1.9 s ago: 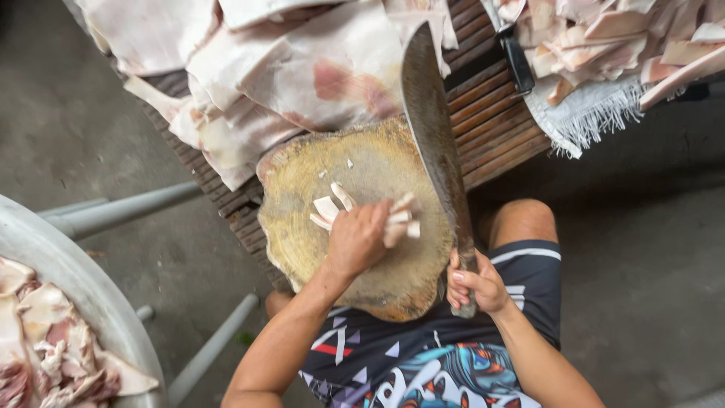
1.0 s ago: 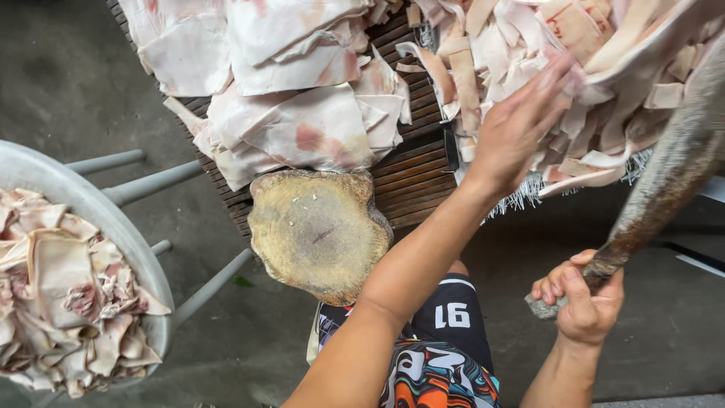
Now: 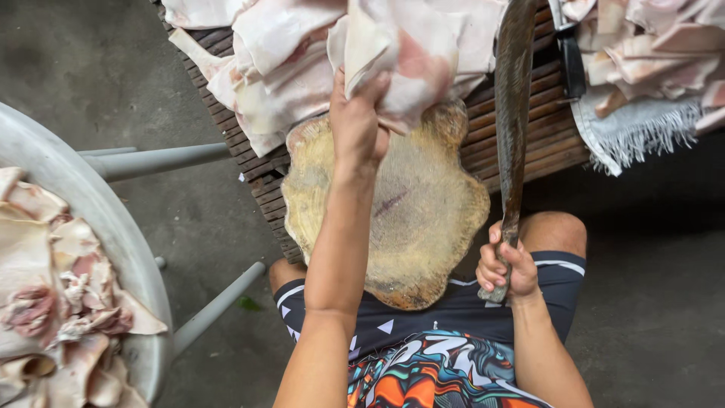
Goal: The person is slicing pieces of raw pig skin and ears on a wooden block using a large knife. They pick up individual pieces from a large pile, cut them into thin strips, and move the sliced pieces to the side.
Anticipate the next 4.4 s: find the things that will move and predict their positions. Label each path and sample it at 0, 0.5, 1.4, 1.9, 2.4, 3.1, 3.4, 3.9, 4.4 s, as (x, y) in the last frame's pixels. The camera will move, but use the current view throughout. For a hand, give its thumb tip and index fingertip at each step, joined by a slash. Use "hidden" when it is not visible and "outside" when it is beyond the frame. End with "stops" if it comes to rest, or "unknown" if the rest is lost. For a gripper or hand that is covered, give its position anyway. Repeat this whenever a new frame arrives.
large machete knife: (512, 130) (457, 180) (534, 302) (395, 213) (394, 212) (384, 221) (398, 203) (401, 197) (417, 232)
pig skin sheet with red patch: (397, 57) (362, 212) (383, 199) (384, 208) (351, 250) (327, 259) (328, 274) (379, 224) (378, 226)
left hand: (382, 77)/(367, 55) (324, 210)/(323, 192) (311, 206)/(303, 189) (331, 199)/(328, 182) (336, 251)/(341, 228) (301, 254)/(298, 237) (304, 254)/(308, 231) (352, 245)/(344, 241) (352, 239)/(349, 229)
right hand: (508, 247)/(497, 240) (472, 271)/(468, 261) (500, 391)/outside (435, 282)/(431, 256) (441, 303)/(439, 269) (441, 326)/(441, 308) (449, 281)/(448, 252) (456, 291)/(454, 262) (464, 333)/(466, 303)

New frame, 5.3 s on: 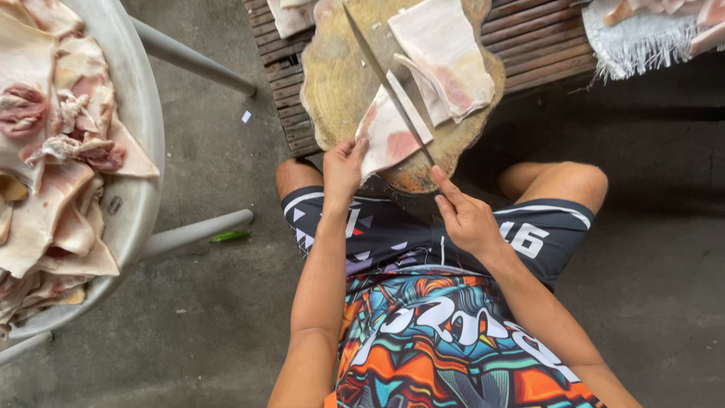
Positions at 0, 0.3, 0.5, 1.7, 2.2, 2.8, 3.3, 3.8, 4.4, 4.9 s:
large machete knife: (394, 100) (394, 84) (575, 99) (480, 88) (407, 112) (414, 84) (393, 119) (366, 121) (500, 69) (488, 93)
pig skin sheet with red patch: (389, 128) (389, 130) (389, 128) (390, 125) (391, 123) (380, 123) (373, 127) (370, 129) hidden hidden
rectangular pig skin piece: (444, 54) (444, 54) (444, 54) (444, 54) (444, 54) (444, 54) (444, 54) (444, 54) (478, 25) outside
left hand: (366, 142)/(370, 141) (366, 144)/(365, 142) (365, 146)/(367, 145) (375, 150)/(373, 141) (382, 126)/(378, 122) (366, 134)/(369, 142) (369, 134)/(371, 143) (340, 157)/(341, 147) (412, 46)/(394, 26) (418, 30)/(415, 17)
right hand: (438, 199)/(437, 166) (451, 202)/(452, 164) (497, 246)/(529, 231) (487, 230)/(508, 193) (444, 201)/(447, 167) (457, 205)/(460, 165) (432, 205)/(434, 181) (423, 221)/(417, 190) (491, 195)/(514, 159) (483, 203)/(502, 168)

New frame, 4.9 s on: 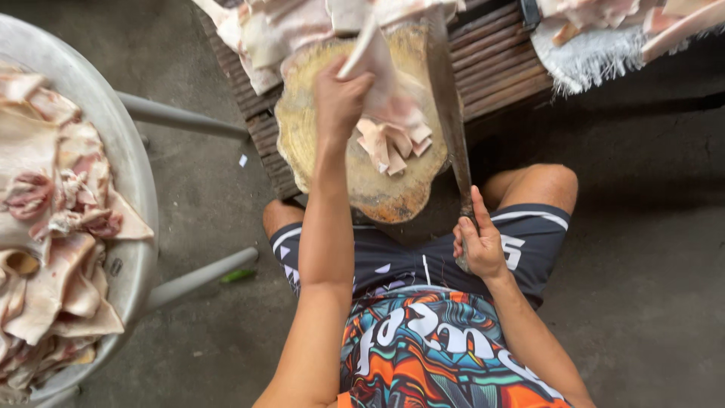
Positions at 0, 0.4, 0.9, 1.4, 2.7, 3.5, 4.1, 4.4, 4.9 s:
large machete knife: (450, 119) (374, 150) (388, 138) (391, 141) (440, 144) (356, 157) (368, 150) (376, 133) (354, 159)
rectangular pig skin piece: (379, 74) (307, 168) (341, 167) (338, 166) (351, 175) (347, 175) (355, 166) stops
left hand: (370, 76)/(366, 65) (303, 156)/(294, 146) (358, 203)/(334, 206) (336, 184)/(327, 180) (320, 195)/(318, 181) (326, 186)/(322, 171) (328, 176)/(327, 167) (330, 165)/(330, 158) (331, 166)/(329, 163)
right hand: (461, 222)/(474, 187) (424, 224)/(420, 193) (427, 210)/(429, 173) (424, 208)/(430, 172) (444, 265)/(459, 252) (411, 236)/(404, 206) (421, 238)/(417, 214) (427, 214)/(423, 181) (406, 231)/(399, 204)

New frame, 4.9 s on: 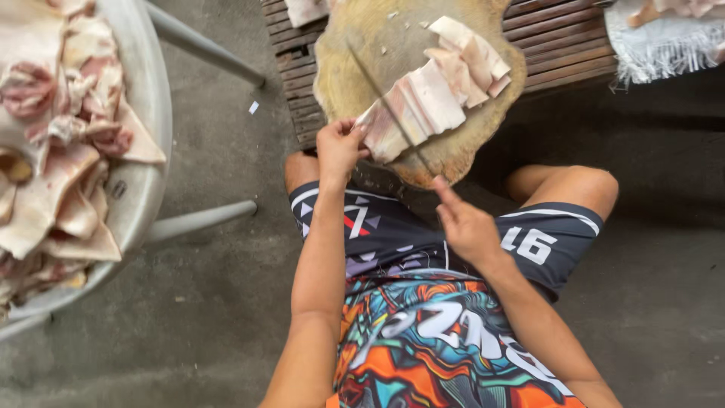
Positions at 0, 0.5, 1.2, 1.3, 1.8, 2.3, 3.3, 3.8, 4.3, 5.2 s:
large machete knife: (394, 117) (426, 117) (510, 74) (534, 77) (563, 62) (496, 82) (561, 53) outside outside (469, 96)
bunch of pig skin strips: (462, 68) (462, 68) (462, 68) (462, 68) (474, 69) (451, 56) (480, 21) hidden hidden hidden
oval pig skin piece: hidden hidden hidden hidden outside outside outside outside outside (397, 120)
left hand: (362, 123)/(360, 120) (338, 136)/(340, 126) (423, 103)/(419, 95) (432, 109)/(427, 77) (409, 119)/(494, 103) (443, 107)/(435, 94) (455, 93)/(443, 74) outside outside (368, 151)/(364, 128)
right hand: (436, 203)/(434, 173) (451, 226)/(453, 201) (500, 194)/(524, 158) (511, 192)/(540, 158) (525, 171)/(557, 139) (501, 178)/(516, 146) (617, 151)/(614, 116) outside (645, 108)/(659, 66) (486, 181)/(498, 143)

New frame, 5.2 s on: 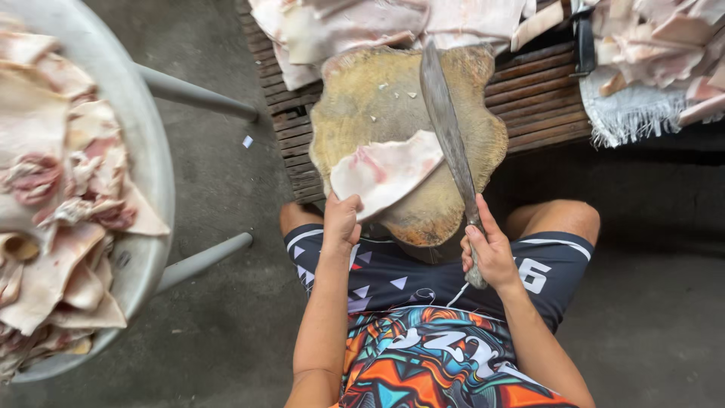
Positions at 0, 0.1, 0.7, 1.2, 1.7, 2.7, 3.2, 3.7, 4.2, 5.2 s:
large machete knife: (452, 153) (454, 157) (453, 160) (451, 162) (455, 163) (427, 158) (497, 151) (412, 154) (431, 153) (465, 180)
oval pig skin piece: (385, 172) (384, 177) (385, 169) (389, 189) (428, 158) (392, 184) (434, 188) (395, 182) stops
left hand: (359, 201)/(354, 177) (357, 204)/(355, 177) (360, 178)/(358, 168) (363, 196)/(375, 173) (417, 133)/(383, 74) (385, 175)/(385, 166) (400, 172)/(402, 166) (363, 172)/(363, 168) (365, 174)/(362, 170) (371, 172)/(370, 167)
right hand: (470, 233)/(479, 197) (467, 233)/(477, 197) (460, 220)/(465, 189) (462, 221)/(462, 193) (466, 226)/(462, 201) (462, 250)/(468, 217) (499, 253)/(514, 217) (445, 243)/(445, 214) (460, 254)/(465, 233) (487, 292)/(505, 273)

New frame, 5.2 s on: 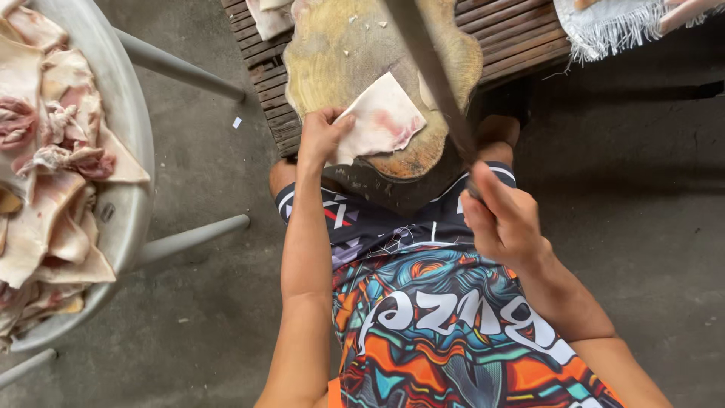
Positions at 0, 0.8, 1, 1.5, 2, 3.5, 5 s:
large machete knife: (434, 79) (394, 85) (381, 101) (377, 82) (404, 70) (403, 101) (395, 117)
oval pig skin piece: (377, 121) (378, 117) (373, 119) (379, 119) (364, 114) (349, 114) (351, 111)
left hand: (353, 119)/(352, 116) (357, 133)/(342, 119) (343, 137)/(334, 135) (337, 138)/(333, 131) (339, 127)/(326, 111) (324, 109)/(319, 100) (320, 107)/(310, 96)
right hand: (471, 202)/(483, 169) (440, 185)/(440, 151) (424, 186)/(421, 153) (434, 190)/(429, 160) (443, 175)/(444, 142) (437, 185)/(442, 151) (441, 202)/(441, 169)

